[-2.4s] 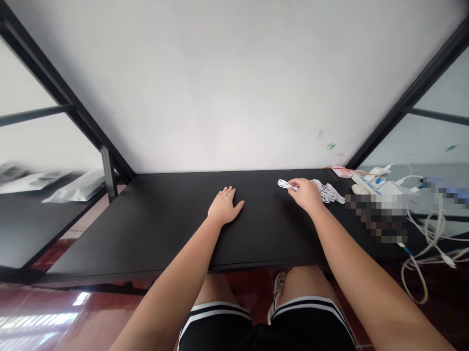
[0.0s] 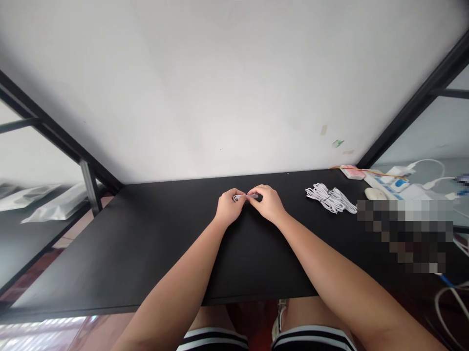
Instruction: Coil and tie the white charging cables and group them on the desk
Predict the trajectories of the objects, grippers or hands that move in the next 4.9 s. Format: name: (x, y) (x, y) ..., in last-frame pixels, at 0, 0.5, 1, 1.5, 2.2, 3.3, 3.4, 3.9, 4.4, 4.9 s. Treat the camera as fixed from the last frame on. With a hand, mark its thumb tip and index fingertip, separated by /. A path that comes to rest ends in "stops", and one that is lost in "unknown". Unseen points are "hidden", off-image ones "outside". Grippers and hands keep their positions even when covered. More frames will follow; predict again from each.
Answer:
white charging cable: (244, 197) (244, 197) (244, 196) (240, 193) (238, 197) (232, 188) (235, 189) (236, 193) (232, 194) (240, 198)
thin twist tie: hidden hidden hidden hidden hidden hidden hidden (243, 210) (248, 197) hidden
left hand: (245, 196)/(245, 199) (245, 195)/(245, 199) (244, 195)/(244, 198) (239, 190)/(239, 193) (237, 188)/(236, 194) (238, 186)/(236, 192) (240, 187)/(238, 194) (245, 192)/(244, 196) (240, 189)/(238, 197) (245, 189)/(246, 202)
right hand: (250, 197)/(248, 196) (250, 196)/(248, 196) (250, 197)/(250, 198) (252, 196)/(253, 196) (249, 203)/(247, 194) (247, 203)/(248, 205) (246, 202)/(247, 197) (245, 209)/(248, 208) (250, 197)/(252, 198) (256, 198)/(251, 199)

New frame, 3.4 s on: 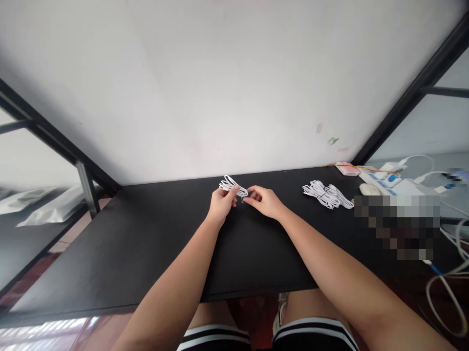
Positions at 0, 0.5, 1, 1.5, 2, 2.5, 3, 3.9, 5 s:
white charging cable: (233, 187) (235, 192) (230, 193) (238, 196) (242, 196) (245, 200) stops
thin twist tie: hidden (242, 208) (246, 195) hidden hidden hidden (254, 199) stops
left hand: (238, 185)/(237, 193) (243, 190)/(242, 194) (238, 187)/(236, 196) (243, 187)/(245, 200) (249, 194)/(245, 190) (249, 196)/(250, 198) (243, 192)/(241, 193) (231, 192)/(229, 201) (225, 187)/(227, 202)
right hand: (245, 200)/(245, 195) (244, 207)/(246, 206) (248, 195)/(250, 196) (254, 196)/(249, 198) (246, 196)/(243, 197) (246, 195)/(247, 197) (261, 180)/(255, 189) (265, 176)/(260, 184) (264, 185)/(261, 190)

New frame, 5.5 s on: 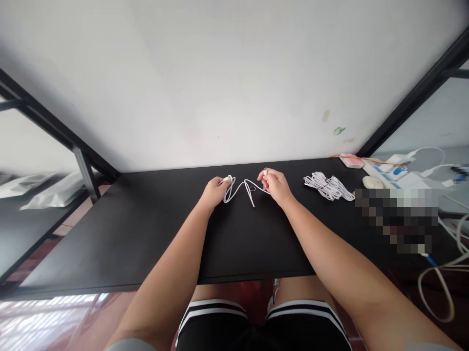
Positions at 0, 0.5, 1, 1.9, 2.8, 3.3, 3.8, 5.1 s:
white charging cable: (243, 189) (244, 180) (256, 186) (247, 187) (247, 190) (245, 188) (244, 189) (243, 183)
left hand: (230, 181)/(226, 187) (217, 172)/(215, 180) (219, 171)/(219, 184) (235, 177)/(239, 180) (232, 174)/(240, 176) (236, 177)/(237, 177) stops

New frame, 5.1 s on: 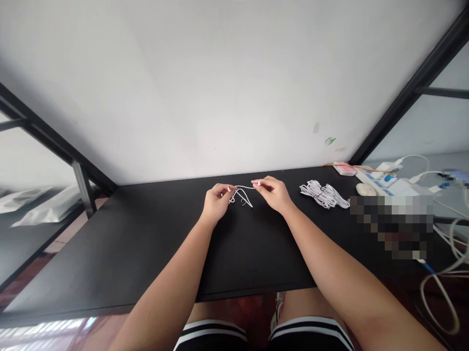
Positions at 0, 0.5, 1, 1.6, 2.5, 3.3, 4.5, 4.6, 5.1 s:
white charging cable: (241, 193) (240, 193) (240, 200) (237, 199) (245, 183) (244, 193) (244, 195) stops
left hand: (235, 190)/(237, 189) (223, 189)/(228, 192) (223, 196)/(216, 195) (220, 200)/(217, 203) (213, 188)/(214, 189) (223, 190)/(222, 192) (226, 190)/(225, 194) stops
right hand: (255, 185)/(251, 183) (262, 177)/(261, 187) (263, 180)/(260, 185) (256, 185)/(261, 192) (290, 167)/(292, 178) (274, 173)/(270, 180) (271, 174)/(268, 180) (270, 175)/(268, 181) (263, 180)/(262, 186)

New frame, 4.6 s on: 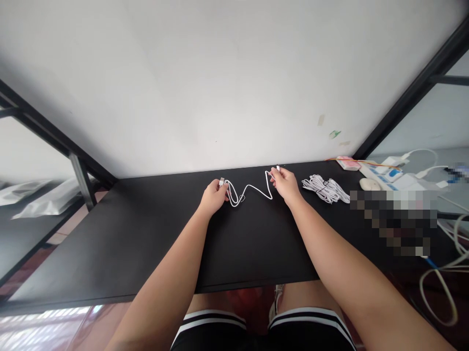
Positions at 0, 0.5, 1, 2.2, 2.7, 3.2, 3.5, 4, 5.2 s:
white charging cable: (245, 189) (245, 192) (245, 193) (245, 194) (245, 195) (246, 195) (247, 194) (248, 195) (251, 201)
left hand: (227, 184)/(226, 188) (229, 184)/(227, 189) (230, 184)/(228, 190) (232, 186)/(229, 191) (233, 187)/(229, 192) (235, 189)/(230, 194) (239, 190)/(234, 195) (240, 191)/(234, 196) (251, 197)/(243, 203)
right hand: (272, 168)/(269, 175) (265, 174)/(263, 180) (260, 178)/(261, 184) (257, 182)/(261, 189) (256, 184)/(260, 190) (256, 185)/(259, 191) stops

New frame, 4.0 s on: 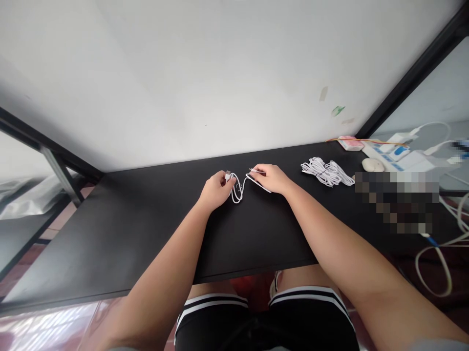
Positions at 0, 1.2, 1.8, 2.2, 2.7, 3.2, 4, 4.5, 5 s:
left hand: (235, 179)/(229, 185) (246, 185)/(238, 192) (244, 189)/(241, 191) (243, 190)/(241, 190) (239, 188)/(238, 187) (235, 185)/(235, 182) (240, 177)/(235, 183) stops

